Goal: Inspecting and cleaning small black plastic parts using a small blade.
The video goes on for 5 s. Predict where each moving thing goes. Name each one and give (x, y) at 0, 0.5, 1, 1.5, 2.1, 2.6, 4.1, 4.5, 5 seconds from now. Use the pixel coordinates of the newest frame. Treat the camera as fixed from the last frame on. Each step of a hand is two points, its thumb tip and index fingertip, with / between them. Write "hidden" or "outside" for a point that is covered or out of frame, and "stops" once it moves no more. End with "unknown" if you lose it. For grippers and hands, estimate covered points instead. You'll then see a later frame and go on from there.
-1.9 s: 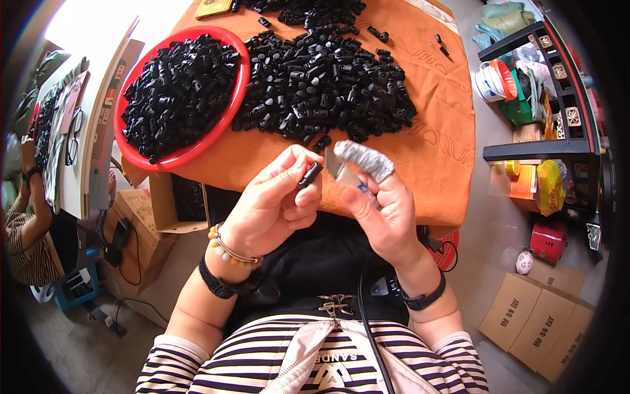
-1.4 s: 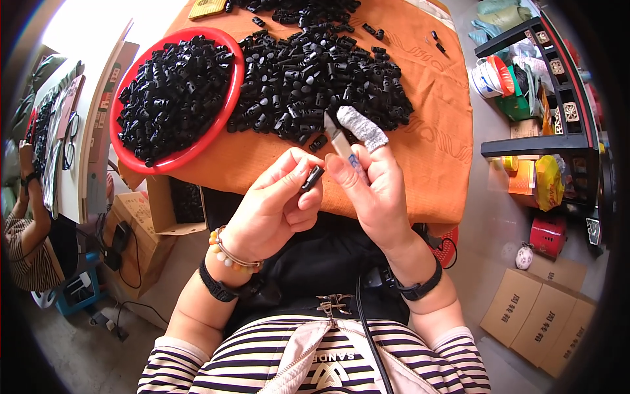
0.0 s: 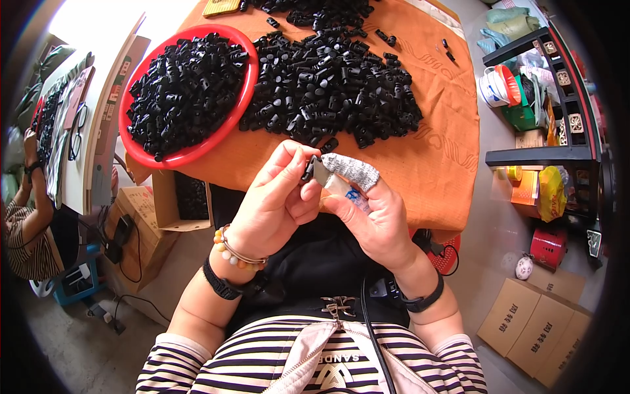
small blade with taped handle: (337, 184) (335, 181) (373, 162) (342, 146) (346, 169) (366, 167) (311, 50) (485, 142) (499, 109)
small black plastic part: (330, 145) (330, 145) (330, 145) (330, 145) (330, 172) (319, 178) (302, 176) (308, 198) (347, 271)
left hand: (297, 155)/(314, 155) (296, 157)/(315, 157) (152, 102)/(168, 77) (263, 143)/(275, 138) (311, 160)/(319, 164) (307, 160)/(323, 160) (286, 170)/(309, 168) (293, 192)/(317, 181) (344, 266)/(353, 257)
right hand: (330, 200)/(331, 162) (330, 199)/(329, 161) (361, 175)/(369, 140) (331, 161)/(355, 112) (334, 185)/(368, 120) (357, 190)/(394, 116) (287, 83)/outside (483, 162)/(488, 118) (495, 130)/(499, 91)

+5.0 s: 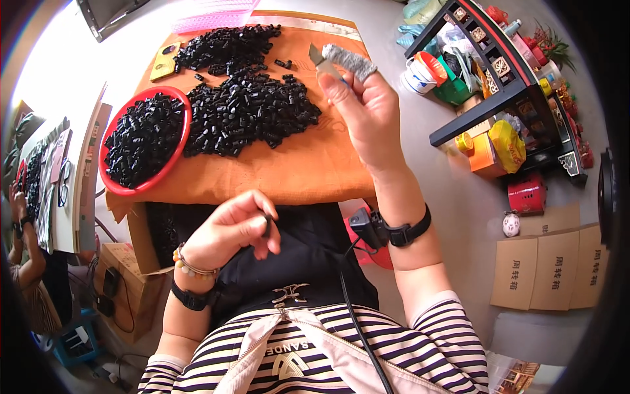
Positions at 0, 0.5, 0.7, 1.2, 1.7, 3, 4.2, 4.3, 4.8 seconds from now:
small blade with taped handle: (327, 67) (352, 62) (369, 81) (344, 81) (308, 83) hidden outside hidden (389, 45)
small black plastic part: (267, 226) hidden hidden hidden hidden hidden hidden hidden (265, 248)
left hand: (262, 220)/(272, 217) (307, 279)/(320, 284) (319, 293)/(342, 292) (385, 240)/(410, 215) (369, 293)/(373, 287) (297, 263)/(304, 260) (413, 319)/(446, 302) (400, 326)/(444, 299) (263, 244)/(293, 221)
right hand: (323, 80)/(328, 58) (352, 72)/(352, 60) (371, 92)/(372, 74) (353, 248)/(345, 236) (300, 100)/(303, 82) outside outside unknown

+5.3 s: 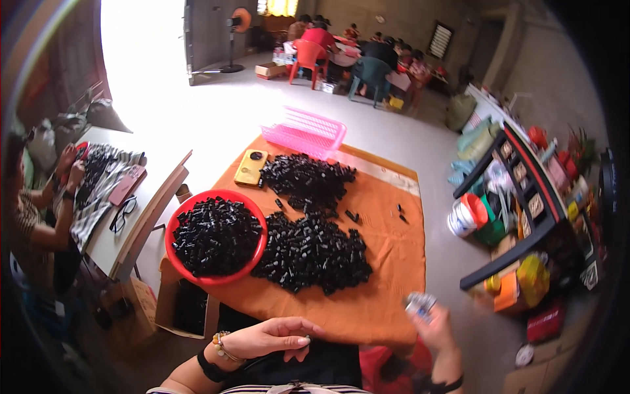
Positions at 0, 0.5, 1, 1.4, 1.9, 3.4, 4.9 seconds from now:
small blade with taped handle: (419, 310) (345, 315) (357, 337) (326, 327) (319, 323) (315, 319) (313, 319)
small black plastic part: (306, 340) (309, 328) (297, 312) (308, 311) (308, 308) (303, 304) (303, 304)
left hand: (306, 339)/(323, 335) (306, 329)/(317, 328) (294, 305)/(304, 306) (300, 302)/(314, 303) (301, 299)/(310, 302) (297, 294)/(306, 299) (295, 297)/(304, 299)
right hand: (411, 314)/(413, 300) (348, 326)/(331, 306) (351, 344)/(346, 328) (328, 335)/(332, 309) (318, 333)/(321, 308) (314, 329)/(316, 307) (312, 328)/(315, 305)

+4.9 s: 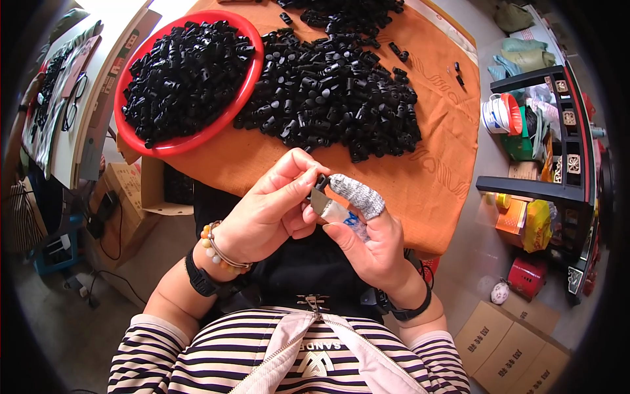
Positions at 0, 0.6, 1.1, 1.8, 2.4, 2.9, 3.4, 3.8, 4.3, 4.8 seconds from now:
small blade with taped handle: (334, 211) (359, 184) (364, 155) (371, 151) (361, 153) (353, 170) (346, 183) (330, 199) (315, 205) (319, 202)
small black plastic part: hidden hidden hidden hidden (347, 161) (321, 181) (322, 188) (302, 173) (302, 173) (309, 175)
left hand: (307, 171)/(321, 176) (307, 172)/(324, 179) (307, 176)/(325, 184) (176, 105)/(188, 73) (312, 175)/(321, 166) (313, 168)/(327, 172) (310, 170)/(332, 173) (295, 161)/(314, 160) (296, 160)/(315, 162) (298, 158)/(315, 166)
right hand: (329, 228)/(338, 184) (357, 205)/(359, 161) (358, 170)/(362, 132) (363, 159)/(390, 126) (358, 160)/(370, 142) (341, 190)/(356, 146) (331, 205)/(348, 150) (329, 219)/(336, 170) (307, 221)/(317, 181) (310, 218)/(324, 179)

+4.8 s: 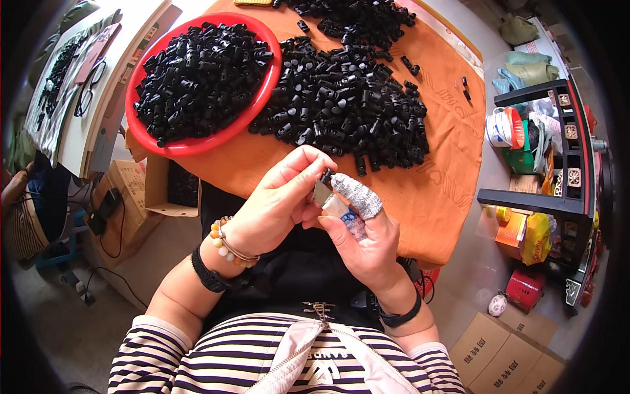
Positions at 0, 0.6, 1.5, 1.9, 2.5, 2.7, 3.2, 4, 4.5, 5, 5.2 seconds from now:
small blade with taped handle: (335, 205) (336, 206) (337, 208) (337, 209) (337, 208) (338, 207) (338, 207) (340, 207) (346, 173) (409, 161) (414, 169)
small black plastic part: (327, 178) (329, 181) (330, 182) (330, 183) (330, 182) (330, 181) (328, 181) (326, 184) (334, 193) (285, 161) (199, 84)
left hand: (317, 161)/(332, 170) (318, 163)/(331, 174) (319, 164)/(331, 176) (319, 163)/(330, 174) (318, 163)/(329, 173) (318, 164)/(328, 174) (316, 164)/(327, 174) (316, 164)/(332, 172) (325, 175)/(336, 185) (277, 145)/(291, 146) (179, 94)/(195, 69)
right hand: (324, 219)/(340, 183) (331, 221)/(339, 185) (331, 222)/(340, 188) (332, 223)/(341, 188) (330, 222)/(341, 186) (332, 221)/(341, 186) (333, 219)/(341, 185) (333, 222)/(341, 186) (336, 193)/(349, 147) (402, 172)/(405, 139) (404, 174)/(416, 148)

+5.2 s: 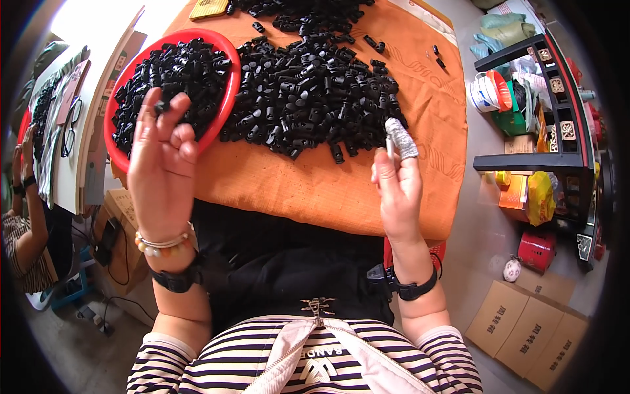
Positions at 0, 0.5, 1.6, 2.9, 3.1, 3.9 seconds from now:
small blade with taped handle: (390, 147) (338, 153) (341, 170) (342, 161) (342, 162) (315, 194)
small black plastic part: (337, 153) hidden (316, 187) (310, 181) (308, 180) (301, 175)
left hand: (144, 122)/(156, 94) (258, 156)/(273, 144) (305, 185)/(325, 166) (297, 174)/(314, 164) (295, 174)/(312, 167) (284, 174)/(301, 165)
right hand: (380, 154)/(390, 125) (334, 164)/(344, 130) (321, 191)/(333, 143) (328, 179)/(345, 129) (327, 180)/(345, 131) (317, 206)/(317, 167)

